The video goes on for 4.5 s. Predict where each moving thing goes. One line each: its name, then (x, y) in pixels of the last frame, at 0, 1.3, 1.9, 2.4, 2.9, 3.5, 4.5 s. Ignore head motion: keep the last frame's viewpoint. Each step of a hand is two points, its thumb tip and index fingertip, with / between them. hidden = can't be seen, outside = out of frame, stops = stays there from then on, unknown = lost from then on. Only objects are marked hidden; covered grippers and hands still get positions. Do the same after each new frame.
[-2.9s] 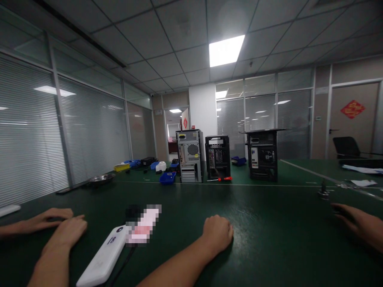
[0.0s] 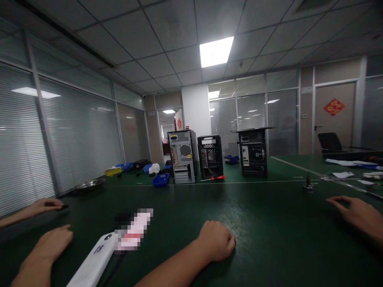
left hand: (234, 239)/(226, 244) (234, 239)/(226, 245) (233, 239)/(226, 244) (234, 239)/(226, 245) (234, 240)/(226, 244) (240, 233)/(233, 235) (243, 245)/(242, 242)
right hand: (332, 199)/(335, 203) (334, 208)/(332, 205) unknown

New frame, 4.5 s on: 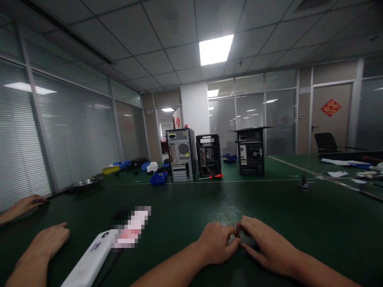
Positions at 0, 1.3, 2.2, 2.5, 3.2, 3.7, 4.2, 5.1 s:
small silver metal nut: (238, 232) hidden (313, 198) (314, 202) (313, 203) (313, 202) (313, 202) (314, 207)
left hand: (239, 242)/(238, 240) (238, 240)/(232, 242) (238, 241)/(232, 244) (238, 242)/(232, 246) stops
right hand: (246, 244)/(239, 236) (310, 199)/(307, 202) (313, 197)/(314, 196) (314, 198)/(314, 199) (312, 198)/(314, 200) (312, 198)/(314, 200) (312, 199)/(312, 200) (317, 199)/(312, 196)

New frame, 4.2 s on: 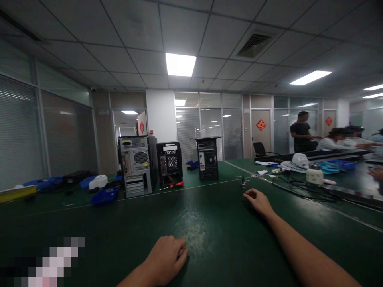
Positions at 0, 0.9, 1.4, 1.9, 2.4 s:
small silver metal nut: (246, 197) (246, 201) (247, 200) (239, 202) (229, 204)

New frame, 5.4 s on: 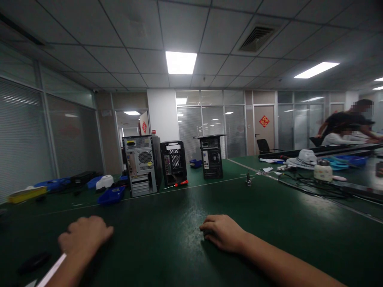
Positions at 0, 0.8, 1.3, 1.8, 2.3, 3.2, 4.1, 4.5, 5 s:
small silver metal nut: (204, 232) (198, 238) (206, 236) hidden hidden (261, 198) (263, 198) (260, 199) (233, 202)
left hand: (119, 220)/(109, 221) (194, 238)/(195, 243) (197, 240)/(199, 244) (197, 233)/(193, 253) (181, 235)/(177, 246) (181, 235)/(177, 246) (181, 236)/(177, 246) (181, 235)/(177, 246) (183, 234)/(180, 244)
right hand: (208, 238)/(199, 230) (203, 245)/(193, 239) (207, 245)/(199, 234) (207, 229)/(206, 227) (254, 192)/(251, 196) (260, 192)/(261, 192) (262, 196)/(264, 198) (260, 198)/(260, 196) (233, 207)/(229, 202)

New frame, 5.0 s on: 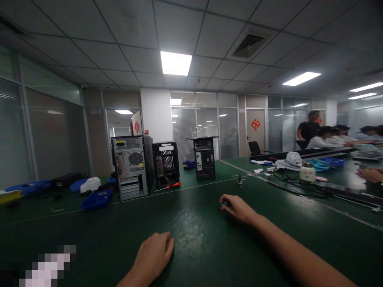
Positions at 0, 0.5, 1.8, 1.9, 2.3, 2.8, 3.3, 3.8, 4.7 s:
small silver metal nut: (224, 204) hidden (193, 246) (193, 245) (216, 226) (237, 209) (251, 197) stops
left hand: (173, 239)/(170, 250) (188, 241)/(188, 255) (189, 245)/(187, 255) (189, 243)/(186, 255) (187, 242)/(188, 250) (186, 245)/(188, 248) (186, 246)/(187, 249) stops
right hand: (224, 209)/(221, 204) (190, 253)/(178, 222) (189, 256)/(188, 244) (189, 252)/(187, 244) (202, 220)/(203, 222) (246, 193)/(245, 195) (255, 181)/(253, 185) (252, 194)/(252, 193) (249, 195)/(252, 197)

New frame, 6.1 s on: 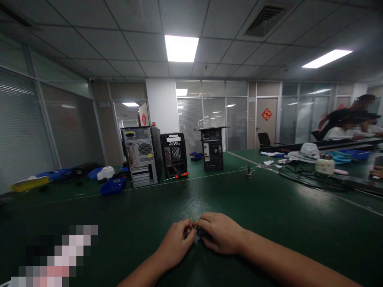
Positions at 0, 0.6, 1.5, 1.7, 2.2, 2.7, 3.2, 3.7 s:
small silver metal nut: (197, 230) hidden hidden hidden (257, 189) stops
right hand: (205, 241)/(193, 227) (211, 232)/(203, 222) (239, 189)/(239, 192) (252, 185)/(250, 188) (257, 178)/(255, 177) (258, 184)/(257, 184) stops

